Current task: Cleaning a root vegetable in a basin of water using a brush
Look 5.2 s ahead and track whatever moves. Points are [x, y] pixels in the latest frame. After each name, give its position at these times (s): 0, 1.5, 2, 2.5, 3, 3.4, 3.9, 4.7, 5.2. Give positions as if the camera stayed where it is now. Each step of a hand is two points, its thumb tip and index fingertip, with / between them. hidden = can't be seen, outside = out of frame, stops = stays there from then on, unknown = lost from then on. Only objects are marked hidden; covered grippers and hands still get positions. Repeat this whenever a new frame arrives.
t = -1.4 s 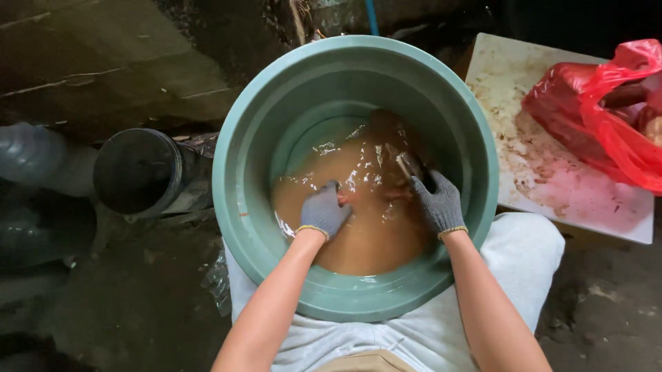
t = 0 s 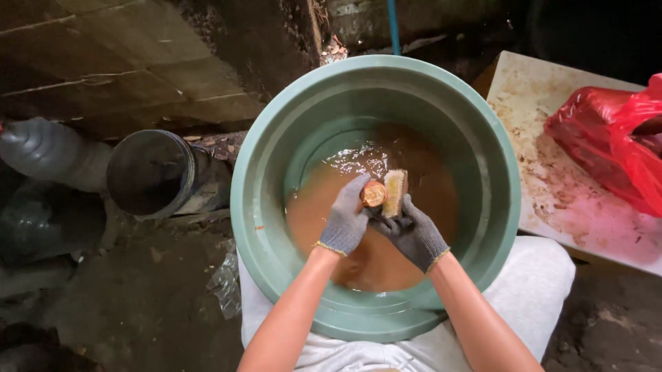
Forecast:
wooden scrub brush: [394, 193] [403, 191] [396, 198] [401, 191] [400, 190] [416, 182] [393, 194] [401, 191] [405, 193]
right hand: [406, 189]/[388, 195] [400, 211]/[418, 186] [387, 217]/[407, 188] [394, 214]/[413, 187] [397, 211]/[413, 184] [411, 201]/[430, 181] [390, 214]/[409, 188] [397, 211]/[416, 188] [400, 215]/[418, 188]

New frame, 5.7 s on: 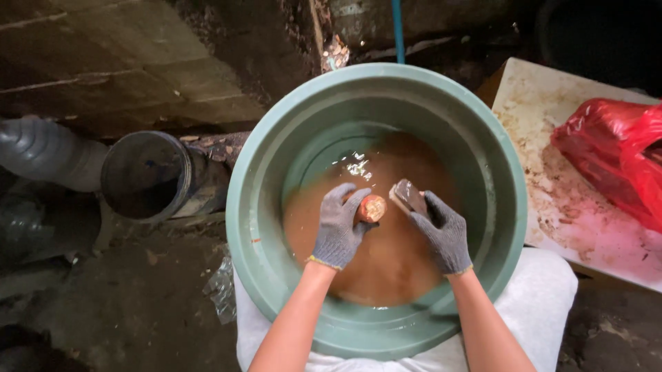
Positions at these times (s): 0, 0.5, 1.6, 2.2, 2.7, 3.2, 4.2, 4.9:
wooden scrub brush: [409, 198] [401, 200] [401, 198] [398, 203] [396, 204] [398, 209] [398, 206] [395, 212]
left hand: [379, 224]/[367, 192] [370, 216]/[362, 185] [370, 216]/[363, 190] [362, 212]/[364, 187] [364, 212]/[366, 187] [368, 212]/[367, 188] [375, 215]/[374, 190] [373, 215]/[373, 192]
right hand: [408, 218]/[422, 196] [404, 217]/[415, 197] [396, 220]/[413, 196] [393, 226]/[410, 197] [394, 227]/[409, 199] [391, 230]/[406, 200] [391, 228]/[408, 200] [384, 231]/[404, 202]

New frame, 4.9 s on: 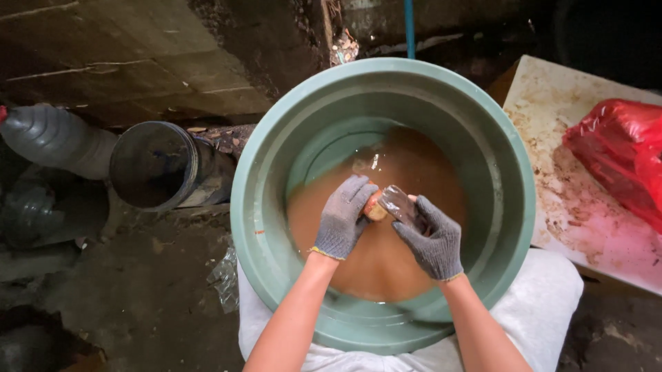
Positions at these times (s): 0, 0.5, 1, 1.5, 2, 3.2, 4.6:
reddish-orange root vegetable: [374, 207] [376, 205] [372, 208] [376, 203] [375, 204] [359, 192] [357, 195]
wooden scrub brush: [399, 207] [407, 198] [393, 208] [379, 223] [399, 205] [389, 206] [388, 195]
left hand: [377, 210]/[377, 186] [377, 212]/[374, 186] [375, 211]/[373, 186] [373, 207]/[372, 185] [381, 212]/[373, 184] [362, 202]/[355, 176] [367, 209]/[351, 178]
right hand: [387, 226]/[409, 197] [397, 216]/[421, 192] [384, 228]/[406, 199] [377, 243]/[390, 214] [392, 226]/[412, 197] [384, 229]/[398, 197] [389, 215]/[400, 194]

